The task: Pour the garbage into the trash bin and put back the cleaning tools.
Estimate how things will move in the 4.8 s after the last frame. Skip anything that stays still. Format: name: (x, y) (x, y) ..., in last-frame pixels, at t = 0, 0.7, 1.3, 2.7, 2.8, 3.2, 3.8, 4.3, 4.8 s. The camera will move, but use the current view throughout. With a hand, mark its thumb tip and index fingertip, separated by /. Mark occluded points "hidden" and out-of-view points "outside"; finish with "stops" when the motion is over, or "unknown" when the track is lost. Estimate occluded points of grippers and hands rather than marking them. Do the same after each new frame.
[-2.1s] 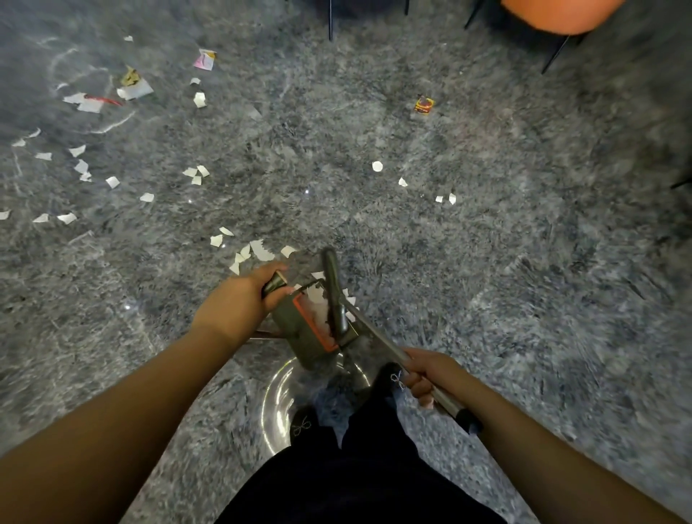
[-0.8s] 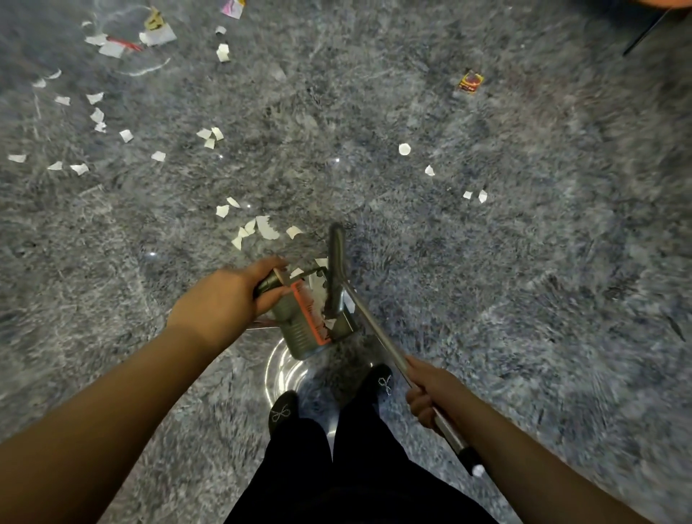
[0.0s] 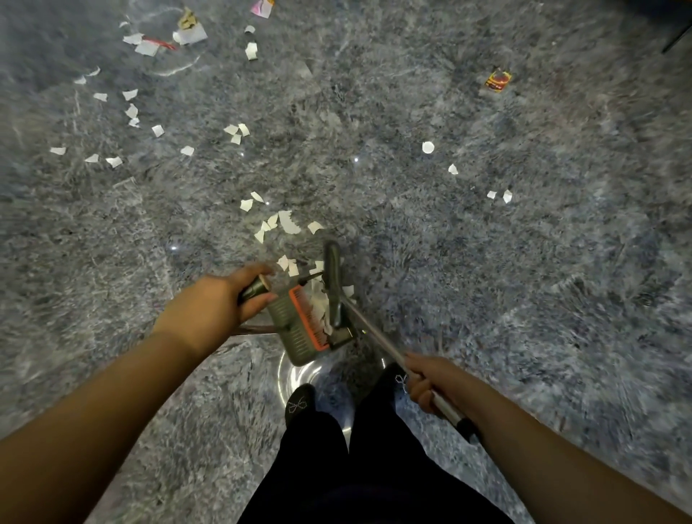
metal-handled broom: (353, 309) (380, 300) (346, 306) (304, 252) (301, 242) (291, 221) (279, 167) (270, 139) (263, 198)
green long-handled dustpan with orange comb: (306, 322) (296, 336) (285, 338) (245, 325) (231, 321) (190, 306) (211, 270) (229, 226) (221, 219)
left hand: (271, 297)/(273, 264) (269, 313)/(271, 277) (235, 315)/(237, 277) (156, 307)/(138, 291) (145, 300)/(126, 285) (134, 263)/(119, 252) (146, 244)/(127, 237) (175, 191)/(156, 190) (178, 188)/(158, 189)
right hand: (405, 362)/(396, 355) (420, 353)/(409, 347) (409, 373)/(404, 360) (381, 286)/(375, 279) (372, 276)/(367, 269) (356, 251)/(354, 244) (344, 164)/(337, 167) (324, 132)/(317, 138) (308, 176)/(306, 183)

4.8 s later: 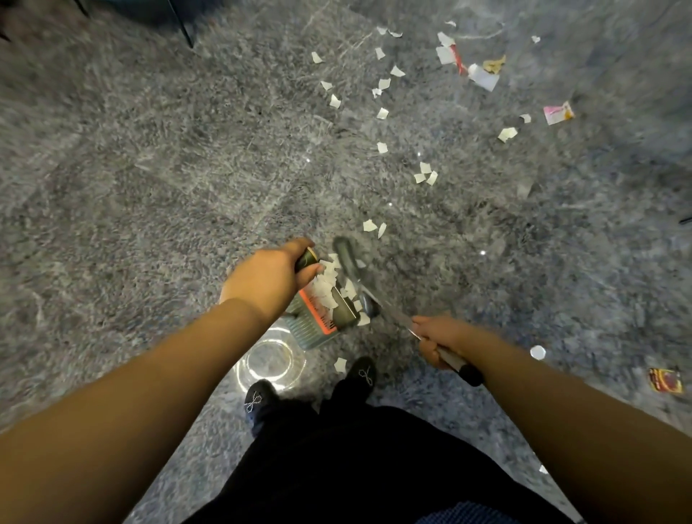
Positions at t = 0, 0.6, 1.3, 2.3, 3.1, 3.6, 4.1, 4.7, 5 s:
metal-handled broom: (370, 295) (375, 267) (348, 298) (352, 290) (372, 287) (381, 271) (387, 287) (389, 313) (389, 305)
green long-handled dustpan with orange comb: (318, 310) (309, 304) (304, 302) (305, 295) (308, 291) (316, 294) (319, 298) (323, 305) (322, 307)
left hand: (319, 262)/(311, 238) (306, 257)/(297, 233) (301, 256)/(293, 230) (300, 253)/(291, 228) (301, 252)/(292, 228) (304, 257)/(295, 234) (305, 258)/(295, 235) (309, 263)/(299, 240) (310, 262)/(301, 240)
right hand: (415, 328)/(410, 322) (420, 312)/(417, 302) (410, 336)/(401, 326) (414, 328)/(404, 317) (413, 330)/(408, 317) (418, 332)/(416, 317) (422, 354)/(418, 333) (445, 384)/(431, 374) (451, 391)/(439, 367)

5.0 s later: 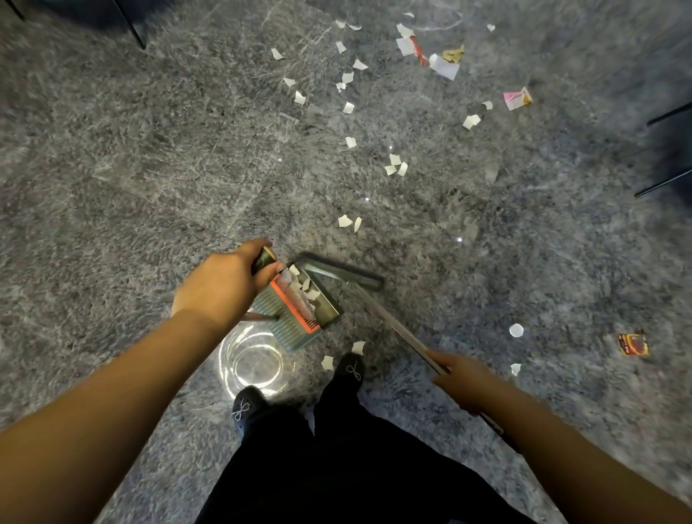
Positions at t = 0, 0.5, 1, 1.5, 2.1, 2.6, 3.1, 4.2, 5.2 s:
metal-handled broom: (365, 297) (357, 302) (362, 326) (357, 395) (335, 466) (261, 448) (293, 440) (291, 406) (294, 386)
green long-handled dustpan with orange comb: (295, 305) (293, 307) (283, 338) (198, 431) (195, 452) (180, 476) (182, 467) (169, 461) (160, 451)
left hand: (278, 260)/(268, 239) (279, 261)/(268, 240) (250, 295)/(246, 267) (135, 405)/(169, 353) (208, 405)/(227, 361) (182, 451)/(220, 381) (190, 430)/(213, 377) (161, 425)/(186, 367) (140, 411)/(162, 354)
right hand: (432, 376)/(419, 353) (425, 369)/(410, 346) (413, 432)/(409, 399) outside/(375, 497) outside outside/(269, 517) outside/(308, 515) (308, 498)/(318, 470) (309, 477)/(320, 454)

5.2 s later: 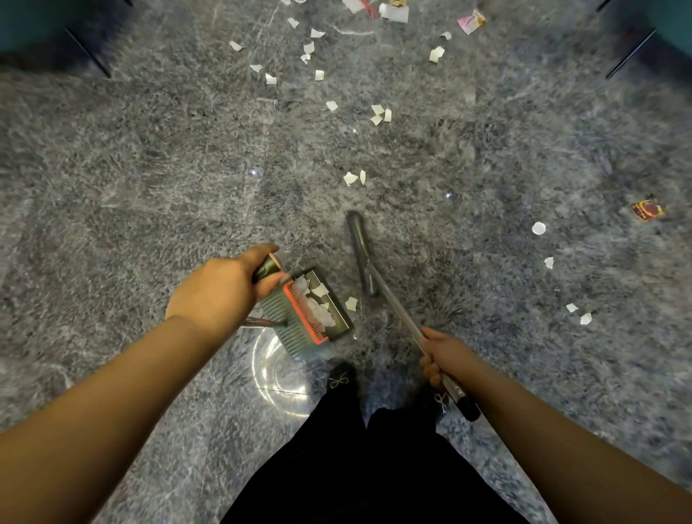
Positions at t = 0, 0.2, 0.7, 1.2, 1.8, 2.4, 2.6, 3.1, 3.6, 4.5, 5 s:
metal-handled broom: (378, 280) (367, 282) (359, 292) (374, 288) (381, 300) (478, 279) (549, 264) outside outside (641, 214) outside
green long-handled dustpan with orange comb: (306, 314) (301, 312) (296, 314) (293, 314) (313, 311) (455, 272) (526, 254) (666, 242) outside (659, 142) outside
left hand: (284, 274)/(276, 241) (292, 274)/(284, 240) (279, 281)/(273, 246) (278, 279)/(272, 245) (331, 259)/(320, 229) (449, 236)/(436, 210) (505, 213)/(491, 190) (637, 206)/(624, 180) (688, 183)/(677, 159) (632, 111)/(629, 89) outside
right hand: (422, 342)/(420, 331) (409, 342)/(406, 331) (416, 350)/(412, 341) (431, 347)/(425, 338) (423, 354)/(416, 339) (526, 345)/(512, 332) (595, 339)/(578, 327) outside outside (679, 269)/(651, 262) outside

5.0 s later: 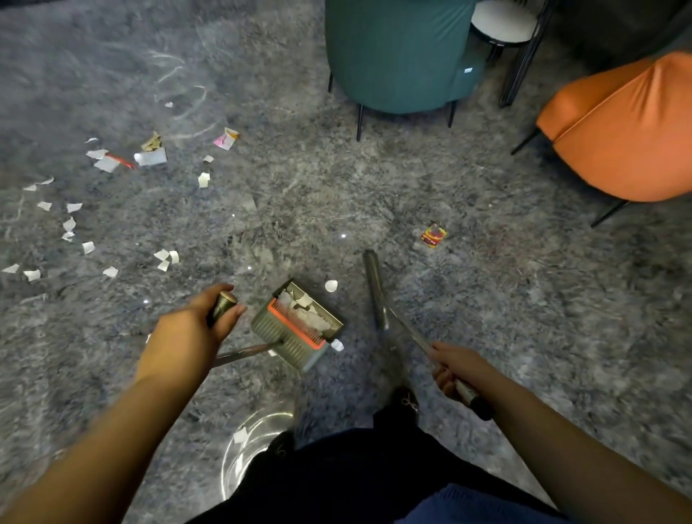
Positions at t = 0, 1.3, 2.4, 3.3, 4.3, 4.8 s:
metal-handled broom: (391, 311) (510, 167) (426, 209) (303, 317) (285, 348) (263, 394)
green long-handled dustpan with orange comb: (297, 324) (466, 158) (411, 210) (300, 413) (306, 447) (291, 515)
red and yellow snack wrapper: (434, 234) (434, 234) (375, 270) (238, 370) stops
left hand: (239, 309)/(229, 288) (441, 152)/(426, 139) (390, 237)/(365, 232) (297, 466)/(264, 477) outside outside
right hand: (434, 355)/(423, 347) (546, 189)/(533, 192) (456, 216)/(460, 211) (345, 291)/(353, 290) (312, 328)/(314, 326) (307, 338)/(295, 340)

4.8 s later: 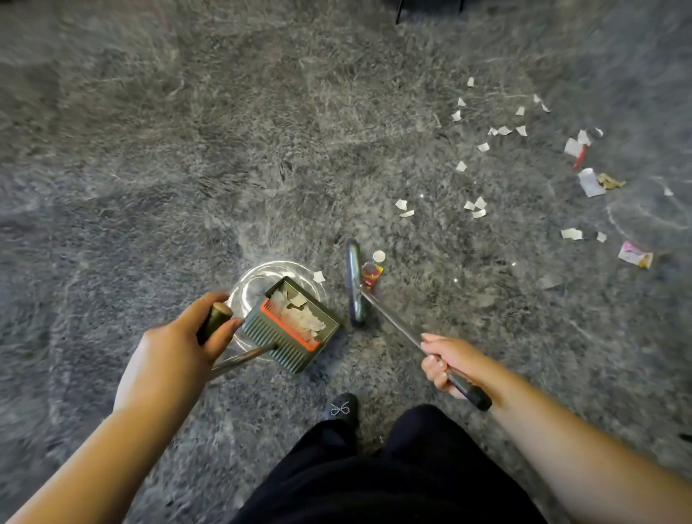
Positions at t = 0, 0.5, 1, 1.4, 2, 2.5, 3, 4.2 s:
metal-handled broom: (370, 299) (339, 291) (393, 234) (442, 188) (436, 144) (445, 122) (517, 113) outside
green long-handled dustpan with orange comb: (290, 325) (280, 308) (364, 224) (406, 168) (395, 102) (429, 65) (514, 38) outside
red and yellow snack wrapper: (372, 274) (372, 274) (372, 274) (422, 232) (454, 227) stops
left hand: (234, 324)/(222, 292) (237, 322)/(219, 299) (324, 231)/(306, 217) (369, 169)/(349, 159) (362, 94)/(348, 83) (401, 56)/(388, 46) (486, 22)/(473, 14) outside
right hand: (423, 346)/(418, 332) (400, 309)/(390, 304) (455, 245)/(443, 244) (488, 203)/(478, 201) (482, 163)/(474, 165) (480, 141)/(478, 136) (564, 128)/(552, 133) (536, 28)/(540, 18)

